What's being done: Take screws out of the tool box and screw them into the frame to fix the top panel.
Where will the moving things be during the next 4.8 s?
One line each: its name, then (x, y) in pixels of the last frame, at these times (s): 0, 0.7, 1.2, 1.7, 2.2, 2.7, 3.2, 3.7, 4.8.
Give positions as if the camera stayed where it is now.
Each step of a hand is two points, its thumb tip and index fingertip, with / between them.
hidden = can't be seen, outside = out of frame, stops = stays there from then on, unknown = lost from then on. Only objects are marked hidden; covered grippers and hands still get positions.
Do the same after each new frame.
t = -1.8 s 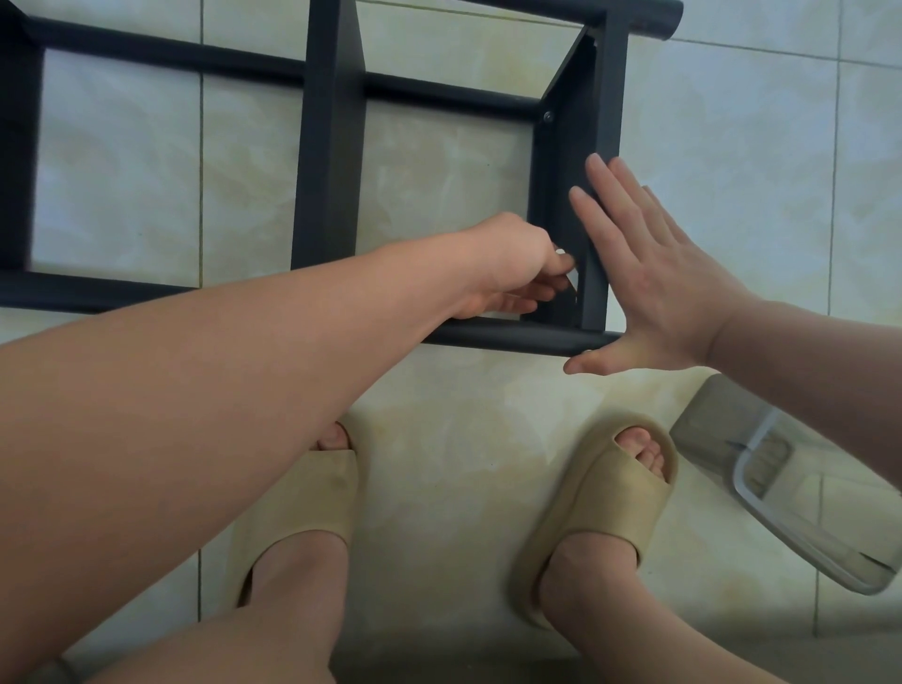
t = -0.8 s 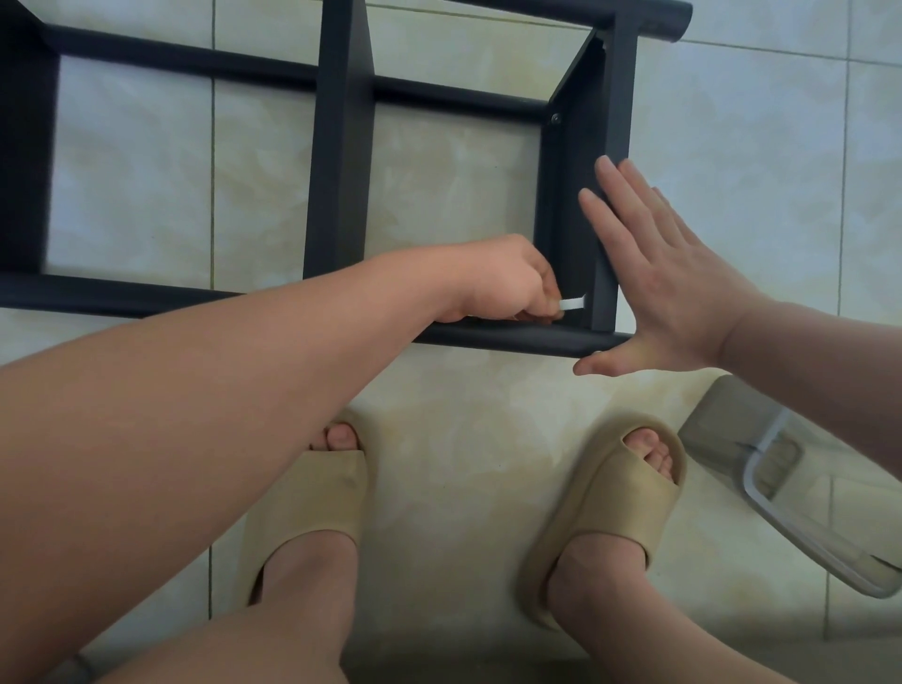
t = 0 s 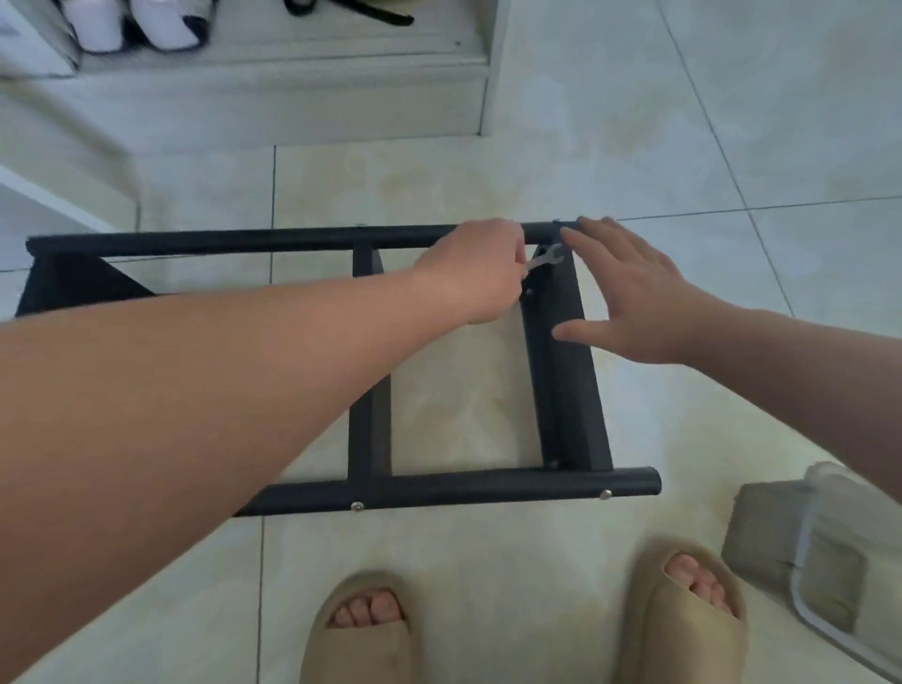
black three-tier shelf frame: (371, 369) (381, 362) (324, 513) outside outside outside outside outside outside
small silver wrench: (540, 260) (547, 184) (626, 461) outside outside outside outside outside outside
left hand: (513, 265)/(516, 270) (499, 202)/(510, 191) (545, 477)/(560, 452) outside outside outside outside outside outside
right hand: (551, 328)/(563, 226) (595, 233)/(625, 216) (733, 635)/(788, 571) outside outside outside outside outside outside

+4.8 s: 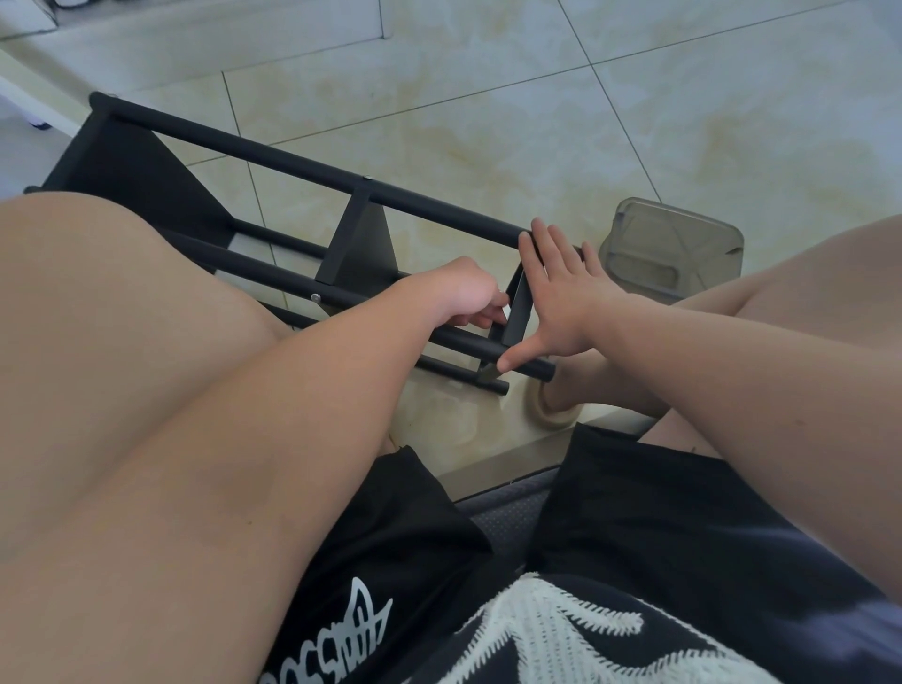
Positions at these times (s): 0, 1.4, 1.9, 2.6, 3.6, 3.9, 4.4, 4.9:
small silver wrench: (505, 309) (496, 327) (487, 317) (505, 304) (507, 301) (505, 306) (505, 309) (503, 313)
left hand: (501, 295)/(502, 310) (481, 326)/(477, 339) (470, 311)/(475, 322) (503, 298)/(507, 307) (500, 286)/(505, 296) (502, 292)/(506, 301) (500, 297)/(502, 307) (496, 297)/(502, 308)

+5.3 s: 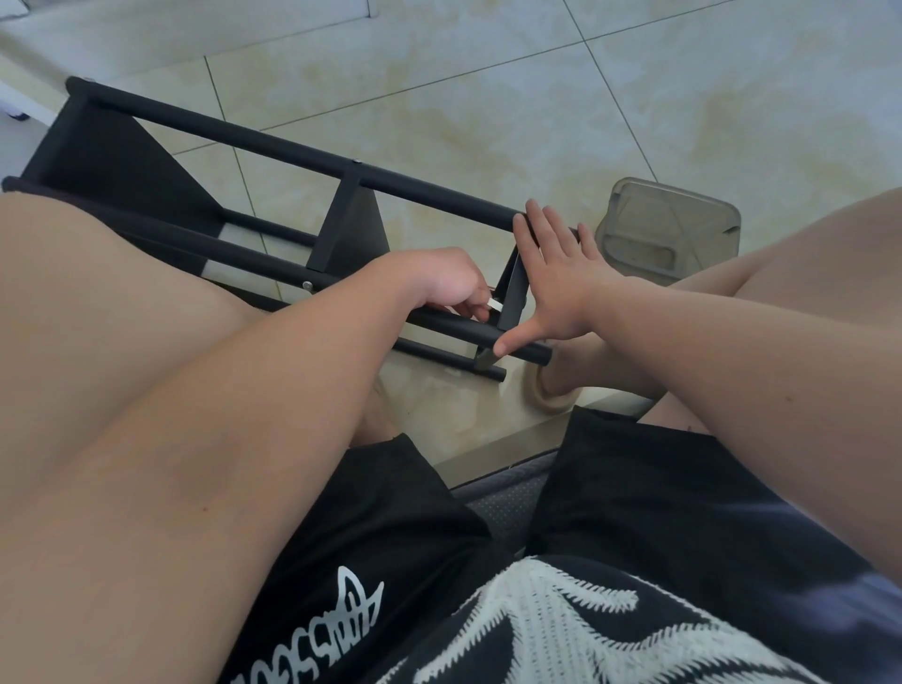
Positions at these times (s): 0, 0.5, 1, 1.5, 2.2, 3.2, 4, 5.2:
small silver wrench: (495, 305) (492, 314) (478, 311) (501, 287) (503, 287) (500, 294) (493, 307) (493, 287)
left hand: (480, 295)/(488, 308) (469, 312)/(468, 323) (475, 300)/(481, 309) (501, 279)/(501, 285) (501, 276)/(502, 282) (492, 280)/(499, 291) (475, 306)/(480, 320) (497, 272)/(494, 270)

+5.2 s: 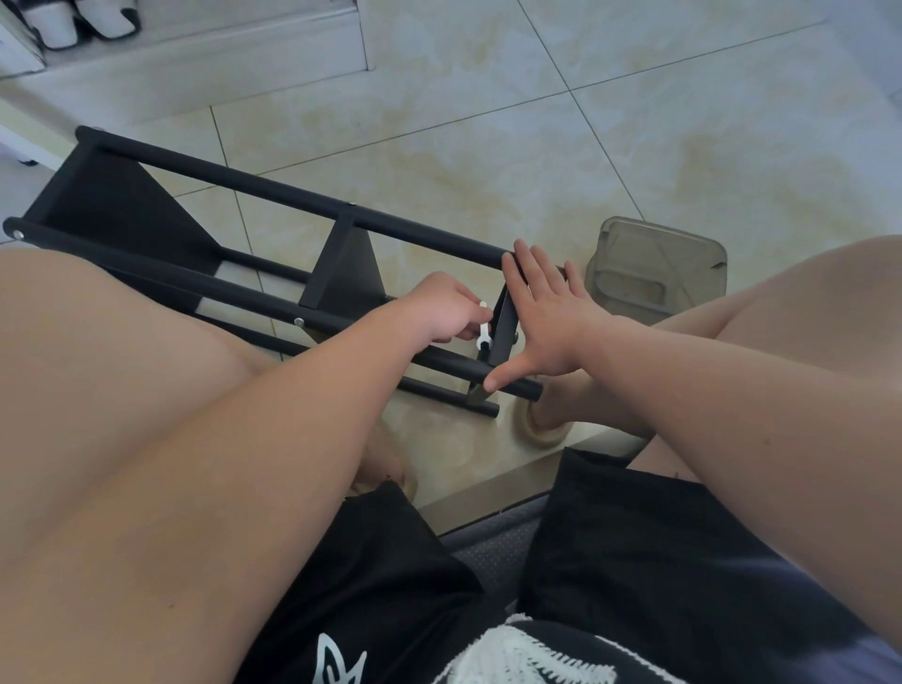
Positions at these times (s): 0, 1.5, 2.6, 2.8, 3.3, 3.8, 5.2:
small silver wrench: (483, 326) (489, 330) (482, 345) (481, 349) (473, 344) (485, 333) (489, 331)
left hand: (487, 311)/(484, 309) (484, 318)/(488, 324) (467, 345)/(460, 358) (463, 346)/(458, 360) (452, 336)/(458, 350) (484, 316)/(487, 322) (482, 316)/(486, 328)

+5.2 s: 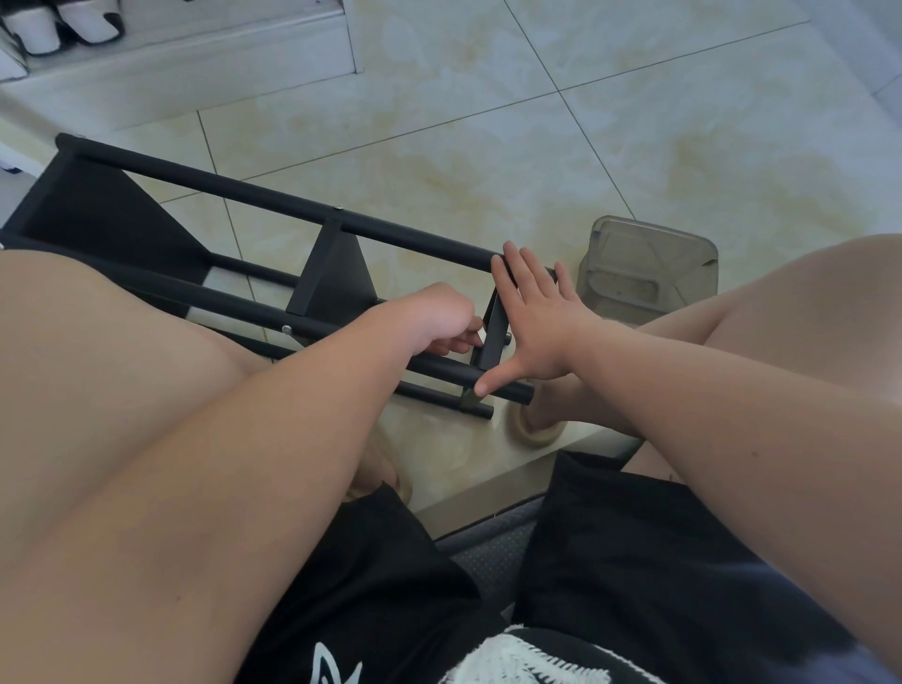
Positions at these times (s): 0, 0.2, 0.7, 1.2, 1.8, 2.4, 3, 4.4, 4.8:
black three-tier shelf frame: (331, 288) (331, 289) (330, 289) (331, 288) (330, 288) (327, 284) (329, 246) (345, 186) (344, 201)
small silver wrench: (481, 333) (480, 335) (477, 338) (474, 345) (473, 351) (443, 322) (422, 173) (422, 223) (431, 200)
left hand: (474, 318)/(478, 330) (472, 318)/(476, 330) (467, 324)/(475, 339) (454, 338)/(463, 355) (454, 348)/(454, 362) (411, 304)/(407, 311) (386, 178)/(393, 171) (398, 226)/(400, 232) (423, 184)/(419, 190)
right hand: (469, 391)/(497, 254) (468, 392)/(497, 255) (468, 393)/(497, 254) (468, 391)/(496, 256) (468, 390)/(497, 254) (467, 298)/(490, 239) (481, 233)/(497, 203) (469, 257)/(473, 224) (466, 266)/(469, 206)

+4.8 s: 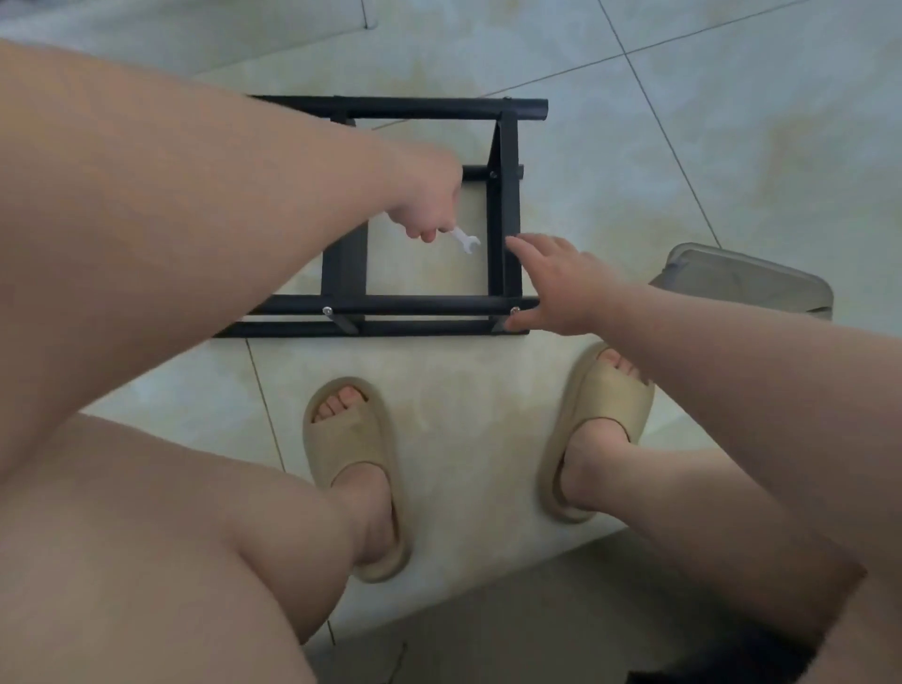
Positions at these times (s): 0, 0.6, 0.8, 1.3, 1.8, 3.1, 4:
black three-tier shelf frame: (345, 233) (351, 211) (345, 223) (338, 238) stops
small silver wrench: (461, 237) (482, 273) (488, 282) (495, 265) (497, 253) (489, 273) (487, 277)
left hand: (451, 216)/(445, 222) (481, 275)/(474, 266) (480, 280)/(474, 271) (490, 253)/(491, 260) (496, 241)/(494, 246) (479, 270)/(479, 275) (478, 279)/(481, 279)
right hand: (503, 322)/(510, 237) (498, 314)/(499, 208) (492, 311)/(497, 210) stops

